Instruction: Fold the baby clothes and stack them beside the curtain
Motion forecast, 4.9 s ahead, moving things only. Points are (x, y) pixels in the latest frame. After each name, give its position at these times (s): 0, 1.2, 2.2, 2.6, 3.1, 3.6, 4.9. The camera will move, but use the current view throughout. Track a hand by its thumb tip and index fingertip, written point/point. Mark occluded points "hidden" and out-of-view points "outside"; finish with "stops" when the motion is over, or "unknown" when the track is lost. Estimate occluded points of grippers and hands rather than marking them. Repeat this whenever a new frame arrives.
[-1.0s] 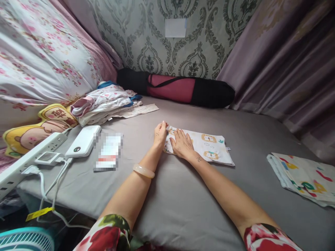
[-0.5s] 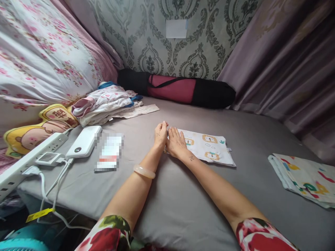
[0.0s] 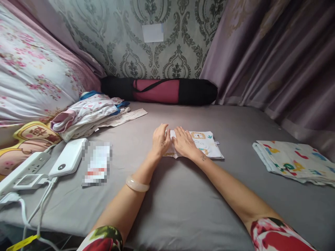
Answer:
white lion-print baby garment: (195, 144) (190, 144) (191, 144) (190, 145) (195, 148) (193, 147) (310, 158)
left hand: (169, 130)/(170, 126) (184, 139)/(183, 133) (179, 137)/(176, 131) (178, 138)/(175, 133) (162, 140)/(158, 144) unknown
right hand: (174, 138)/(175, 129) (187, 140)/(185, 133) (197, 138)/(199, 131) (197, 138)/(199, 132) (215, 144)/(217, 143) (212, 148)/(213, 140) outside

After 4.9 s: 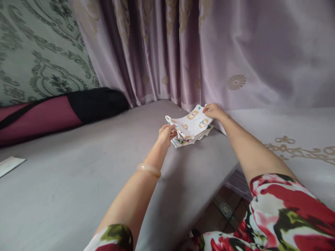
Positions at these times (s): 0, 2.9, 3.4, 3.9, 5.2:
white lion-print baby garment: (191, 124) hidden hidden (164, 136) (164, 136)

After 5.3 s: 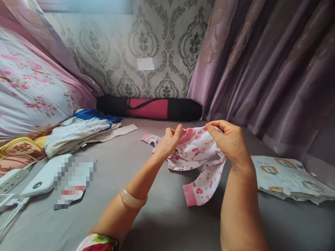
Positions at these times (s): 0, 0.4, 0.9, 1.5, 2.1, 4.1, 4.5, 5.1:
pink heart-print baby shirt: (194, 149) (195, 154) (192, 156) (193, 154) (190, 154) (169, 149) (176, 125) (170, 174)
left hand: (182, 125)/(181, 137) (195, 137)/(191, 145) (197, 136)/(198, 143) (181, 141)/(179, 137) (171, 133)/(172, 134) (145, 100)/(144, 103) (143, 89)/(145, 93) (85, 98)/(99, 88)
right hand: (205, 124)/(205, 127) (208, 139)/(204, 138) (194, 142)/(190, 134) (202, 136)/(203, 140) (203, 142)/(202, 140) (208, 103)/(207, 107) unknown

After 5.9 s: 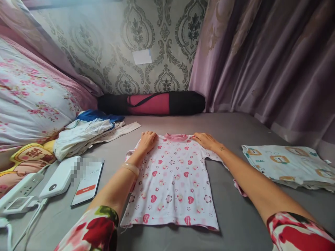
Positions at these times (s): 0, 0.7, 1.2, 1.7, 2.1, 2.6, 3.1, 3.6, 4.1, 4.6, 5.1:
pink heart-print baby shirt: (174, 180) (174, 163) (173, 164) (171, 160) (173, 158) (170, 157) (169, 156) (169, 158) stops
left hand: (157, 136)/(156, 139) (157, 130)/(158, 131) (163, 130)/(163, 130) (169, 130)/(170, 127) (191, 135)/(195, 134) (196, 135)/(196, 133) (202, 140)/(199, 133) stops
right hand: (193, 138)/(194, 140) (189, 129)/(191, 131) (181, 129)/(181, 130) (216, 136)/(216, 137) (225, 158)/(232, 162) (246, 135)/(238, 136) (243, 136)/(241, 139) (247, 139)/(240, 139) (238, 138)/(242, 139) (246, 139)/(239, 140) (213, 131)/(210, 131)

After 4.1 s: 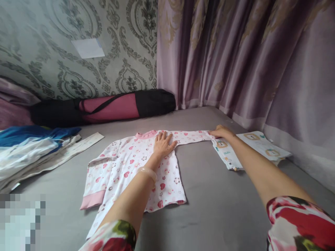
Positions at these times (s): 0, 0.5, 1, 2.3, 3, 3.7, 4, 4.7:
pink heart-print baby shirt: (142, 167) (143, 169) (142, 170) (142, 168) (151, 168) (147, 169) (145, 170) (152, 164)
left hand: (176, 142)/(172, 134) (177, 141)/(171, 133) (177, 142)/(173, 134) (173, 140)/(168, 133) (166, 155)/(165, 146) (82, 187)/(76, 186) (97, 180)/(85, 187) (48, 172)/(60, 164)
right hand: (208, 132)/(211, 132) (214, 131)/(209, 133) (185, 129)/(183, 129) (197, 128)/(207, 127) (198, 129)/(205, 127) (172, 131)/(172, 125) (130, 144)/(125, 140) (119, 147)/(120, 142)

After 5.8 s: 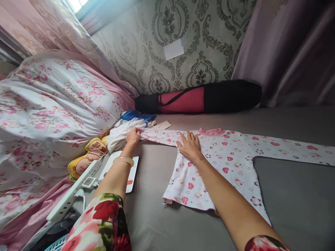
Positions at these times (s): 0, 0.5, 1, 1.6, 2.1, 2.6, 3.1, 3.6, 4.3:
pink heart-print baby shirt: (217, 169) (216, 169) (217, 169) (216, 168) (210, 171) (204, 170) (207, 172) (207, 172) (207, 166)
left hand: (141, 130)/(140, 131) (171, 133)/(171, 130) (180, 138)/(180, 134) (164, 136)/(160, 132) (157, 137)/(155, 132) (155, 138)/(155, 140) (202, 158)/(203, 146) (200, 143)/(198, 135) (197, 144)/(194, 142)
right hand: (178, 141)/(181, 133) (178, 142)/(182, 133) (180, 142)/(185, 133) (179, 141)/(185, 133) (177, 141)/(184, 134) (182, 144)/(184, 142) (209, 164)/(211, 151) (219, 144)/(226, 135) (219, 149)/(223, 140)

